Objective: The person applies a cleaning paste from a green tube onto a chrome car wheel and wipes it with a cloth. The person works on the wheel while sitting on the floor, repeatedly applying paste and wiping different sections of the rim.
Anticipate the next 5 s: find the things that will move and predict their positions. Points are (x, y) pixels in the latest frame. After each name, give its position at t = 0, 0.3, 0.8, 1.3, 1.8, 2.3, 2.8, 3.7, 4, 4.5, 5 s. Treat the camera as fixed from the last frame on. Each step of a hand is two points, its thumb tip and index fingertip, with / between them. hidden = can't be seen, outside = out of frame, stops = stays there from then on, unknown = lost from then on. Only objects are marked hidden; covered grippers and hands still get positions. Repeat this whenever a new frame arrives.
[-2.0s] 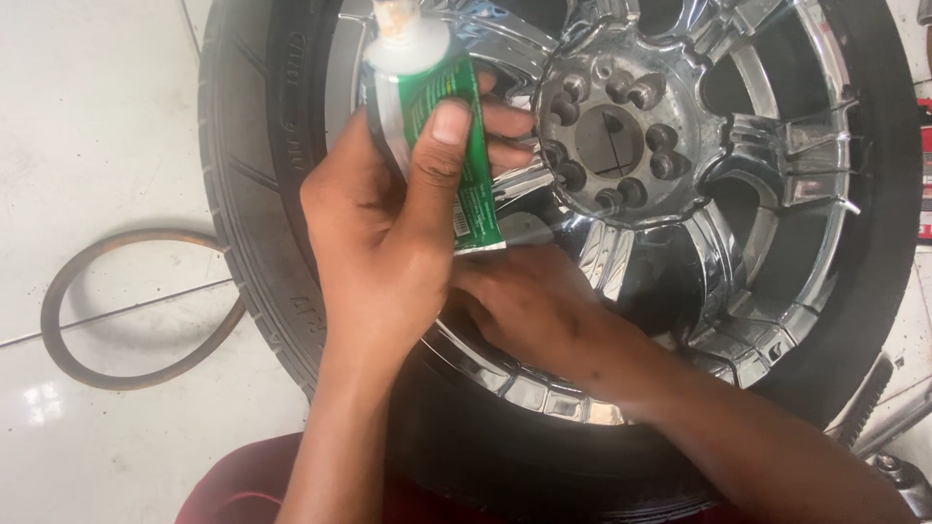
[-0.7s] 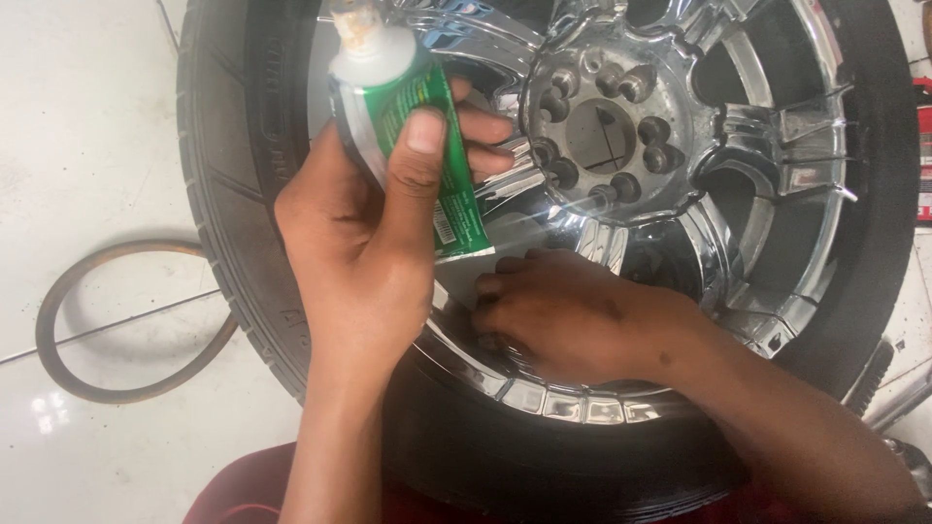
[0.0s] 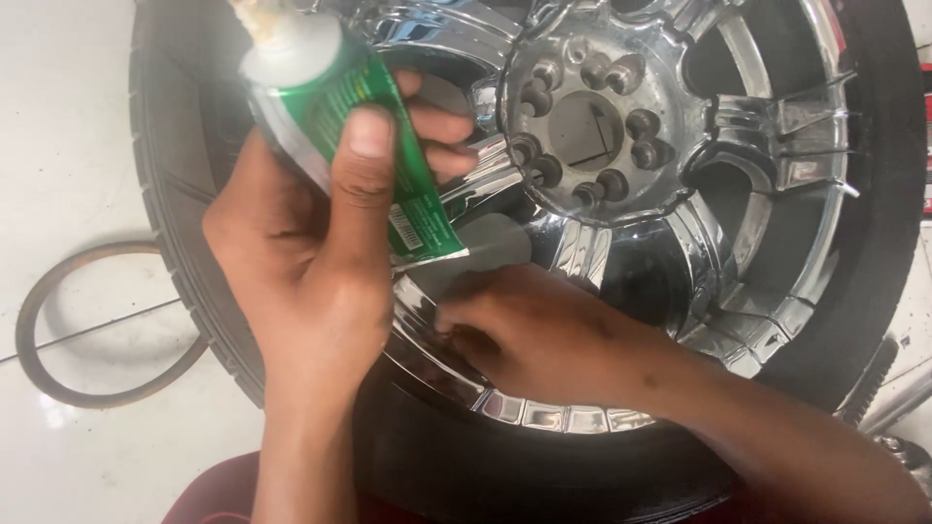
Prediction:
green paste tube: (349, 134) (337, 130) (316, 138) (286, 139) (287, 141) (284, 144) (288, 149) (311, 128) stops
beige wiping cloth: hidden hidden hidden (449, 311) (422, 278) (428, 309) (453, 322) (426, 290) (423, 288) (423, 274) (468, 321)
left hand: (373, 111)/(396, 95) (359, 112)/(385, 92) (330, 117)/(368, 94) (297, 117)/(341, 89) (299, 106)/(344, 84) (299, 115)/(343, 90) (299, 117)/(346, 93) (336, 128)/(355, 89) (348, 124)/(363, 89) stops
right hand: (452, 354)/(439, 343) (463, 342)/(447, 334) (472, 338)/(443, 328) (489, 340)/(440, 316) (436, 322)/(407, 300) (465, 343)/(436, 325) (501, 370)/(464, 354) (486, 377)/(450, 326) (478, 340)/(414, 294) (470, 332)/(414, 278) (507, 355)/(482, 347)

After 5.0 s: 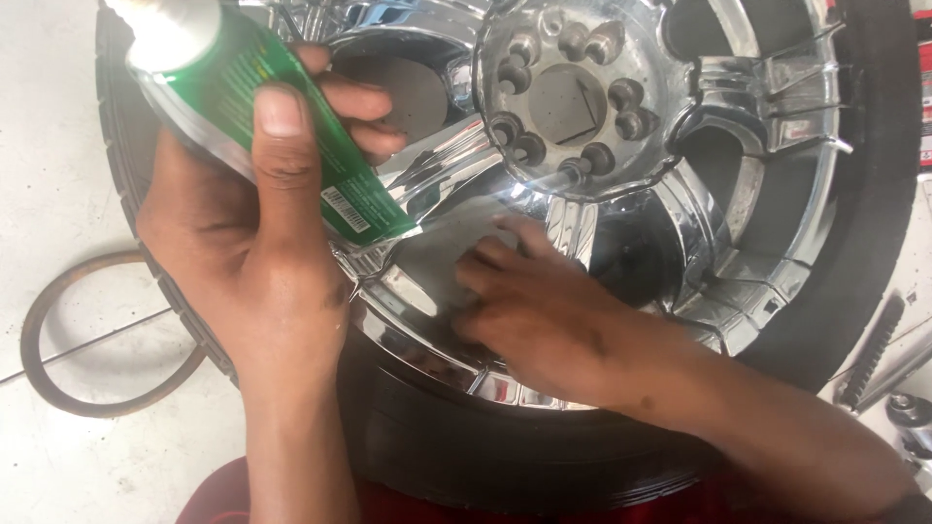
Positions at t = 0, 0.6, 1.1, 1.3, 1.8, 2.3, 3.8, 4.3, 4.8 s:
green paste tube: (262, 116) (266, 137) (433, 159) (449, 168) (501, 198) (505, 206) (213, 133) stops
beige wiping cloth: (451, 313) (449, 320) (520, 306) (563, 288) (590, 279) (594, 281) hidden hidden hidden
left hand: (281, 110)/(310, 83) (288, 104)/(316, 82) (449, 168)/(473, 142) (468, 189)/(490, 161) (477, 222)/(501, 185) (463, 237)/(487, 200) (212, 97)/(260, 71) (201, 88)/(255, 70) (210, 91)/(259, 72)
right hand: (492, 344)/(467, 338) (493, 357)/(472, 342) (493, 363)/(516, 320) (535, 287)/(562, 241) (539, 257)/(580, 114) (538, 264)/(566, 144) (449, 324)/(369, 244) (420, 318)/(379, 265) (412, 311)/(356, 266)

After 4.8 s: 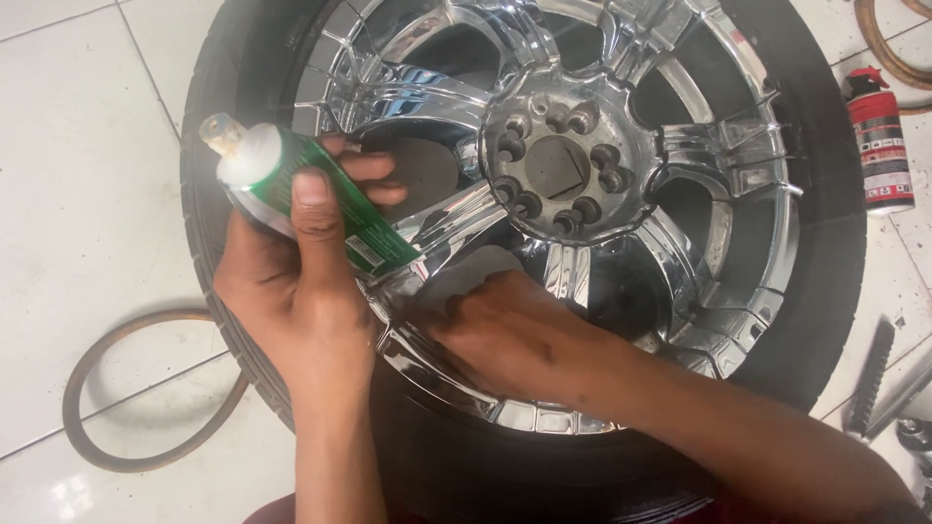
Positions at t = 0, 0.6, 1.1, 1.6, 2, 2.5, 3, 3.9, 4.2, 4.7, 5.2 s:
green paste tube: (309, 196) (186, 207) (168, 214) (168, 213) (120, 250) (136, 248) (130, 234) (136, 240) (144, 237) (142, 236) (143, 222)
beige wiping cloth: hidden (412, 312) (415, 273) (418, 229) (422, 189) (367, 255) (339, 226) (356, 267) stops
left hand: (314, 173)/(335, 155) (188, 200)/(202, 163) (148, 210)/(167, 163) (150, 199)/(173, 161) (54, 243)/(72, 193) (61, 230)/(96, 189) (88, 235)/(102, 178) (101, 248)/(113, 189) (105, 244)/(115, 185) (109, 246)/(119, 184) (122, 244)/(125, 174)
right hand: (438, 334)/(391, 297) (431, 333)/(396, 277) (431, 335)/(361, 258) (433, 322)/(422, 311) (411, 205)/(416, 118) (377, 260)/(376, 220) (361, 243)/(341, 197) (409, 298)/(361, 267) (395, 302)/(354, 259) (398, 303)/(356, 259) (371, 294)/(343, 258)

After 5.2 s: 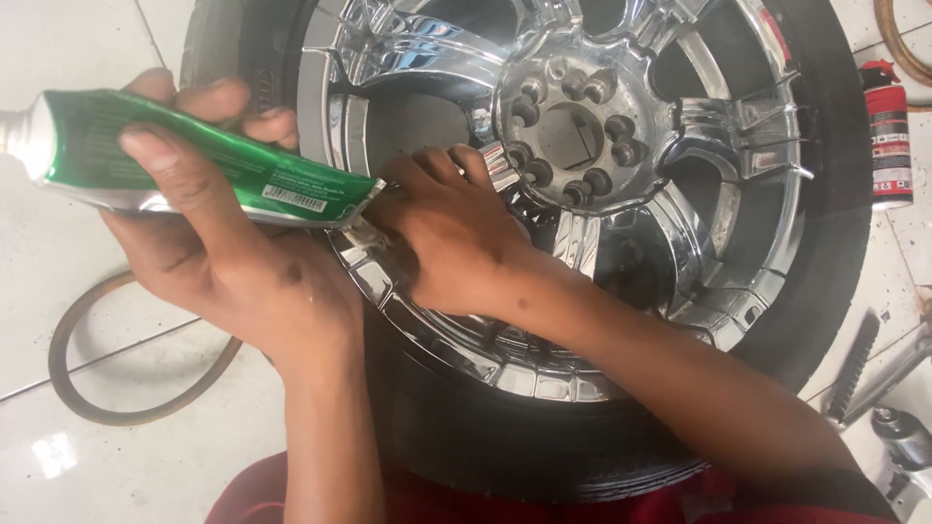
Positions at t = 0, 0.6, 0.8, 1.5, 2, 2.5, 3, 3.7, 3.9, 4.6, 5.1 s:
green paste tube: (182, 160) (188, 174) (181, 167) (181, 168) (184, 165) (188, 165) (184, 166) (191, 165) (195, 162) (205, 171) (279, 169)
beige wiping cloth: (382, 233) (370, 234) (374, 245) (369, 215) (346, 153) (352, 135) (349, 142) (365, 150) (358, 135) (369, 158) (438, 176)
left hand: (164, 178)/(164, 110) (166, 184)/(168, 120) (166, 183)/(167, 114) (157, 174)/(177, 113) (169, 181)/(184, 112) (176, 187)/(183, 113) (161, 171)/(178, 108) (172, 183)/(176, 113) (179, 183)/(176, 112) (179, 173)/(186, 120) (260, 148)/(280, 119)
right hand: (393, 262)/(368, 224) (412, 263)/(375, 232) (406, 275)/(370, 232) (377, 231)/(349, 177) (375, 209)/(357, 154) (377, 197)/(377, 121) (365, 225)/(348, 145) (391, 229)/(369, 151) (374, 237)/(374, 150) (420, 228)/(390, 184) (422, 202)/(411, 148)

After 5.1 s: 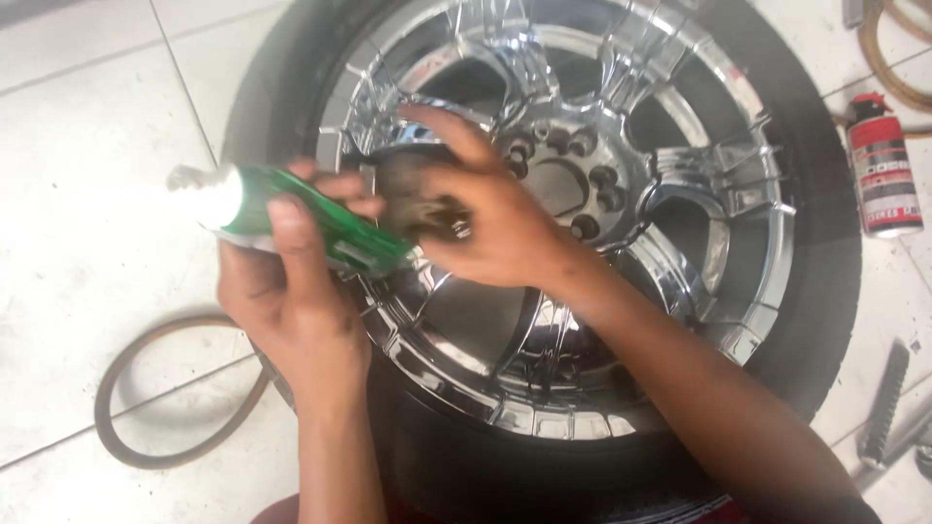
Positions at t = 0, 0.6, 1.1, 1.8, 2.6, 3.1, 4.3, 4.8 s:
green paste tube: (291, 218) (380, 224) (412, 229) (263, 218) (245, 212) (249, 209) (283, 211) (377, 215)
beige wiping cloth: (434, 215) (495, 264) (489, 278) (502, 231) hidden hidden (451, 272) (476, 264)
left hand: (276, 202)/(292, 175) (403, 219)/(419, 207) (424, 229)/(433, 213) (266, 192)/(288, 167) (232, 189)/(264, 170) (240, 188)/(267, 171) (287, 191)/(305, 167) (388, 209)/(407, 190)
right hand: (420, 238)/(408, 192) (481, 265)/(444, 145) (466, 287)/(411, 164) (491, 251)/(431, 172) (418, 300)/(380, 274) (410, 303)/(377, 280) (438, 291)/(424, 277) (476, 203)/(473, 156)

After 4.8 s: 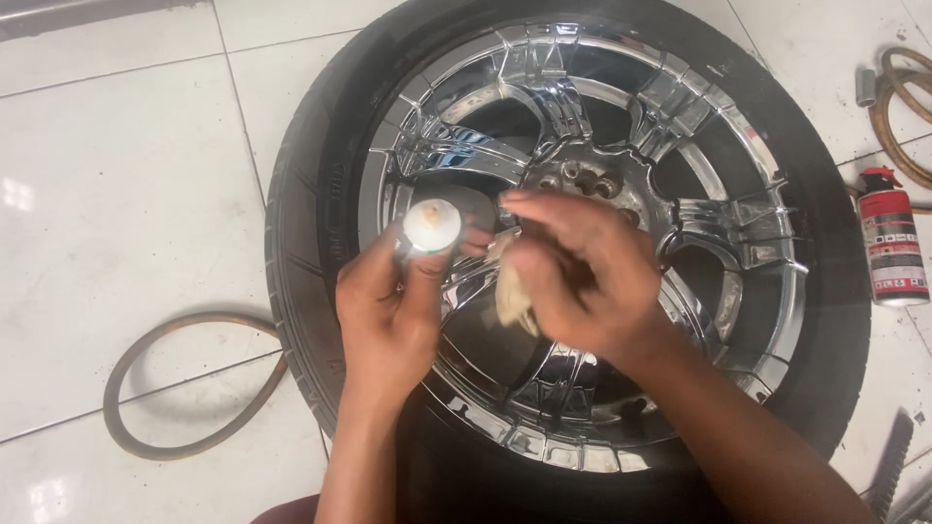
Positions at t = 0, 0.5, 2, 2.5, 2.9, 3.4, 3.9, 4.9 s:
green paste tube: (428, 240) (451, 241) (325, 224) stops
beige wiping cloth: (515, 291) (523, 332) hidden (558, 304) (562, 319) (621, 298) (572, 334) (479, 402)
left hand: (440, 235)/(456, 220) (453, 249)/(460, 228) (329, 206)/(339, 193) (333, 210)/(340, 196) (330, 208)/(341, 196) (329, 206)/(342, 190) (327, 210)/(344, 195) (329, 208)/(333, 193)
right hand: (520, 237)/(522, 197) (505, 296)/(494, 232) (449, 337)/(462, 330) (436, 333)/(419, 309) (456, 338)/(419, 304) (503, 319)/(491, 297) (521, 297)/(506, 275) (420, 350)/(404, 310)

